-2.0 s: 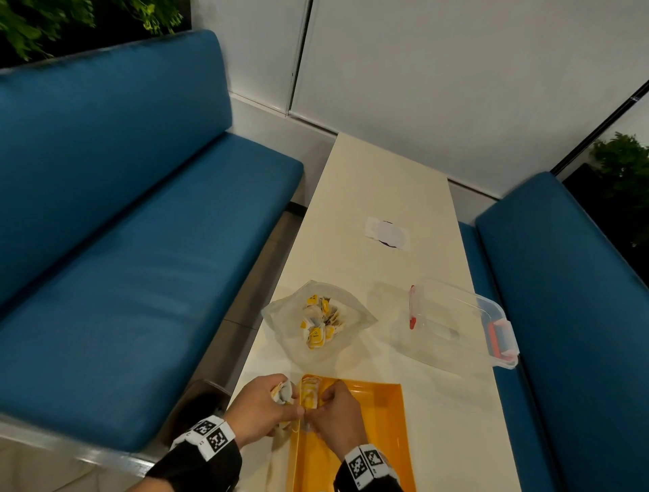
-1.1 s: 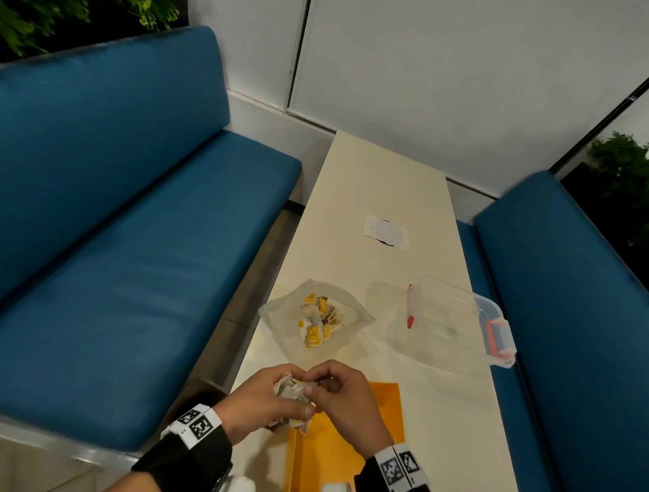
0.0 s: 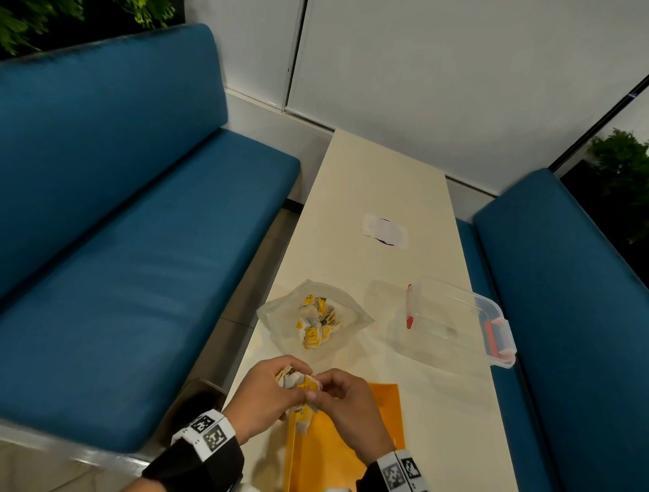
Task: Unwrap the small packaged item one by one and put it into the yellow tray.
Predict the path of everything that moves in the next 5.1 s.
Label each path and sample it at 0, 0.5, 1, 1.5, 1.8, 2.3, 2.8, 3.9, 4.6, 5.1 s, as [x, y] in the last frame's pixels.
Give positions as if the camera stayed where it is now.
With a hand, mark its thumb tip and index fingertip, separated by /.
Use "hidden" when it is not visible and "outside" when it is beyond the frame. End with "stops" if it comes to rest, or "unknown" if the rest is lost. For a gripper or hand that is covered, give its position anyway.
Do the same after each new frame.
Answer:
bunch of yellow and white tea bags: [289, 379] [280, 374] [282, 388] [285, 406] [287, 403] [285, 403] [274, 387] [263, 387] [292, 385] [288, 388]
tea bag with yellow tag: [309, 384] [334, 391] [328, 401] [307, 432] [305, 425] [302, 419] [302, 433] stops
tea bag with yellow tag: hidden hidden hidden hidden hidden hidden [292, 396] [325, 407] [318, 388] [321, 388]
left hand: [313, 391]/[313, 373] [301, 386]/[302, 372] [298, 400]/[307, 384] [302, 420]/[307, 398] [301, 426]/[306, 375] [301, 425]/[301, 370] [294, 377]/[297, 384] [286, 383]/[294, 381] [320, 394]/[311, 395] [317, 395]/[311, 392]
right hand: [308, 393]/[308, 388] [338, 390]/[341, 388] [333, 399]/[336, 396] [309, 433]/[314, 426] [304, 432]/[307, 426] [306, 426]/[309, 417] [293, 398]/[301, 401] [335, 399]/[328, 399] [324, 386]/[325, 382] [329, 385]/[331, 388]

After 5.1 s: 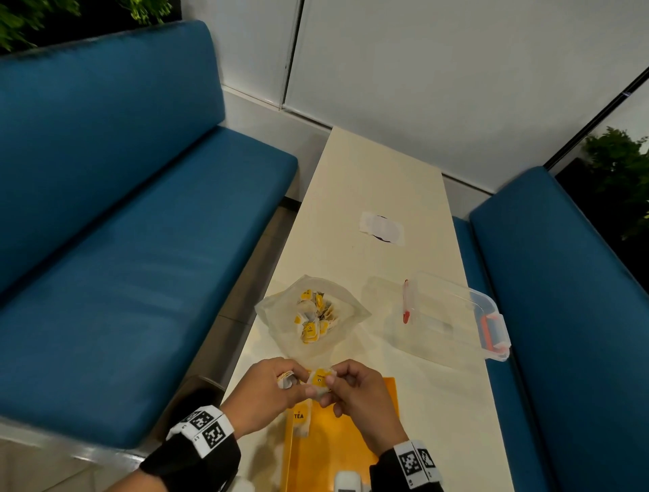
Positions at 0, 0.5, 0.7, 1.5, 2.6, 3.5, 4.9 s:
bunch of yellow and white tea bags: [287, 380] [275, 392] [277, 396] [278, 386] [290, 399] [282, 389] [287, 403]
tea bag with yellow tag: [319, 380] [304, 433] [303, 434] [300, 434] [300, 434] [300, 434] hidden
tea bag with yellow tag: hidden hidden hidden hidden [306, 380] [311, 362] [302, 441]
left hand: [315, 388]/[309, 385] [301, 398]/[284, 404] [302, 403]/[286, 408] [303, 407]/[288, 373] [302, 378]/[308, 378] [286, 363]/[302, 365] [295, 377]/[307, 387]
right hand: [327, 378]/[328, 381] [307, 429]/[313, 427] [304, 428]/[310, 425] [308, 385]/[314, 393] [308, 380]/[311, 367] [316, 359]/[319, 358] [305, 442]/[305, 435]

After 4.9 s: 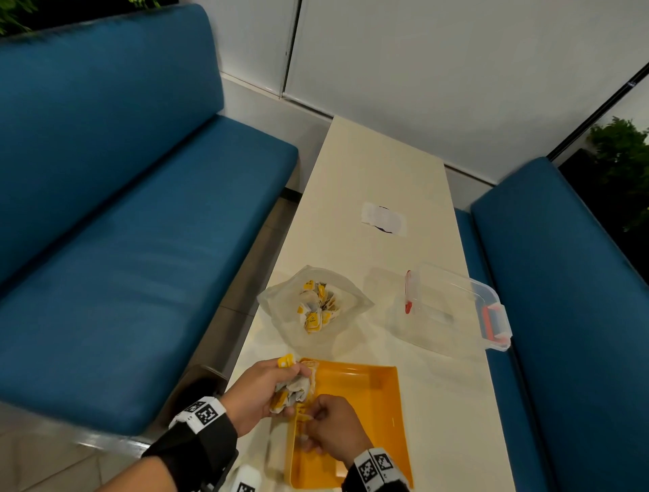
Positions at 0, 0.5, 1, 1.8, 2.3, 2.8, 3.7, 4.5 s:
bunch of yellow and white tea bags: [290, 392] [290, 392] [296, 391] [290, 387] [292, 372] [293, 371] hidden hidden
tea bag with yellow tag: hidden hidden [302, 372] [317, 358] [325, 379] [320, 370] [306, 440] [302, 443]
left hand: [298, 366]/[310, 376] [300, 366]/[311, 378] [305, 386]/[313, 383] [297, 389]/[311, 373] [318, 384]/[312, 371] [318, 371]/[312, 374] [307, 403]/[290, 403] [304, 405]/[291, 407]
right hand: [308, 429]/[308, 422] [308, 423]/[301, 415] [312, 368]/[314, 363] [325, 358]/[324, 358] [334, 372]/[331, 371] [324, 371]/[323, 374] [310, 442]/[316, 433] [310, 440]/[308, 428]

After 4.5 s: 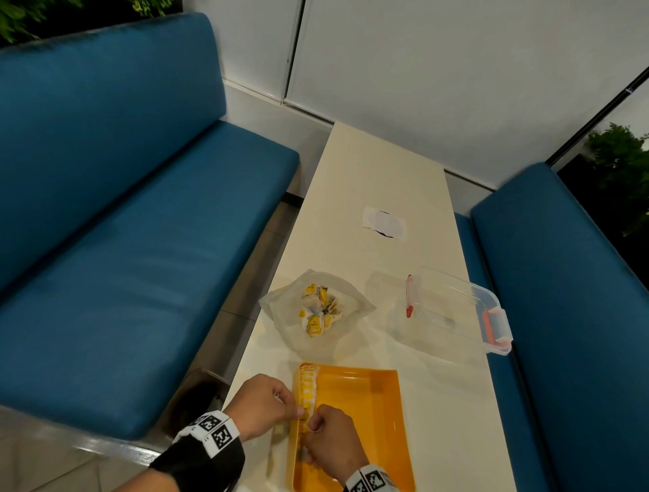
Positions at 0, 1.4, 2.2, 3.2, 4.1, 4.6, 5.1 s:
yellow plastic tray: [355, 422] [355, 422] [355, 422] [355, 422] [355, 422] [355, 422] [350, 408]
bunch of yellow and white tea bags: hidden [285, 384] [292, 366] [295, 378] hidden hidden hidden
tea bag with yellow tag: hidden [301, 379] [316, 368] [327, 377] [304, 457] [303, 452] [301, 432]
left hand: [306, 409]/[293, 410] [292, 348]/[306, 362] [314, 368]/[316, 367] [324, 385]/[324, 378] [303, 402]/[280, 422] [304, 401]/[287, 415] [302, 372]/[287, 393]
right hand: [312, 444]/[310, 432] [306, 381]/[309, 383] [319, 373]/[319, 371] [333, 381]/[333, 381] [307, 456]/[313, 446] [305, 444]/[308, 439] [304, 426]/[309, 421]

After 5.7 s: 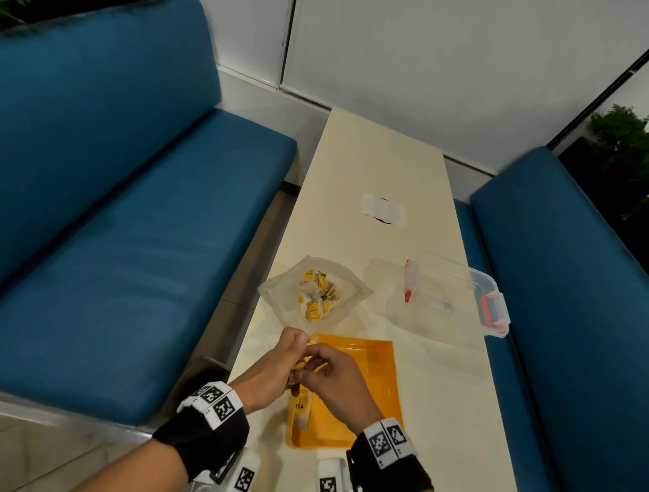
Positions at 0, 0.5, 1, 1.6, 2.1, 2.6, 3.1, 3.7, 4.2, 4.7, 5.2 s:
tea bag with yellow tag: [299, 366] [317, 359] [306, 368] [325, 359] [323, 384] [304, 426] [300, 424] hidden hidden hidden [301, 420]
tea bag with yellow tag: hidden hidden hidden hidden hidden hidden hidden hidden [267, 392] [269, 394] [296, 363]
left hand: [305, 329]/[309, 346] [314, 361]/[312, 365] [314, 354]/[317, 366] [326, 364]/[324, 365] [304, 364]/[298, 363] [302, 376]/[291, 378] [301, 375]/[291, 380] [303, 377]/[292, 382] [275, 338]/[285, 369] [278, 335]/[288, 368] [276, 338]/[286, 361]
right hand: [295, 371]/[293, 357] [324, 353]/[324, 354] [319, 363]/[319, 353] [324, 361]/[331, 359] [327, 385]/[331, 384] [308, 424]/[308, 416] [310, 429]/[305, 423] [307, 417]/[295, 410] [284, 388]/[277, 373] [272, 397]/[263, 378] [298, 360]/[304, 360]

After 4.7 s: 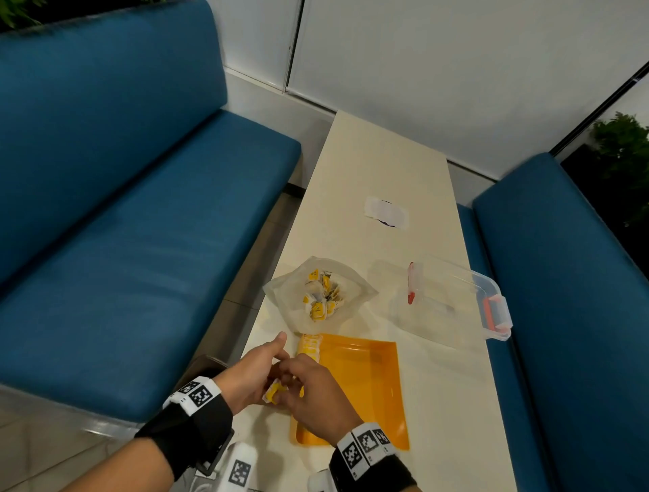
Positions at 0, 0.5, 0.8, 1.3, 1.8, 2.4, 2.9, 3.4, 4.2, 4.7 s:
tea bag with yellow tag: [274, 391] [301, 360] [309, 357] [320, 354] [310, 417] [309, 429] [304, 429] hidden hidden hidden
left hand: [283, 333]/[293, 366] [282, 336]/[291, 359] [307, 359]/[311, 339] [318, 368]/[316, 365] [309, 386]/[296, 360] [307, 387]/[301, 365] [305, 387]/[301, 364] [305, 388]/[301, 364] [327, 311]/[331, 314] [331, 316]/[343, 285]
right hand: [278, 394]/[269, 375] [304, 358]/[310, 358] [312, 356]/[321, 356] [323, 356]/[326, 359] [313, 417]/[317, 412] [312, 425]/[320, 410] [304, 438]/[305, 424] [306, 430]/[304, 420] [318, 408]/[316, 413] [351, 284]/[369, 271]

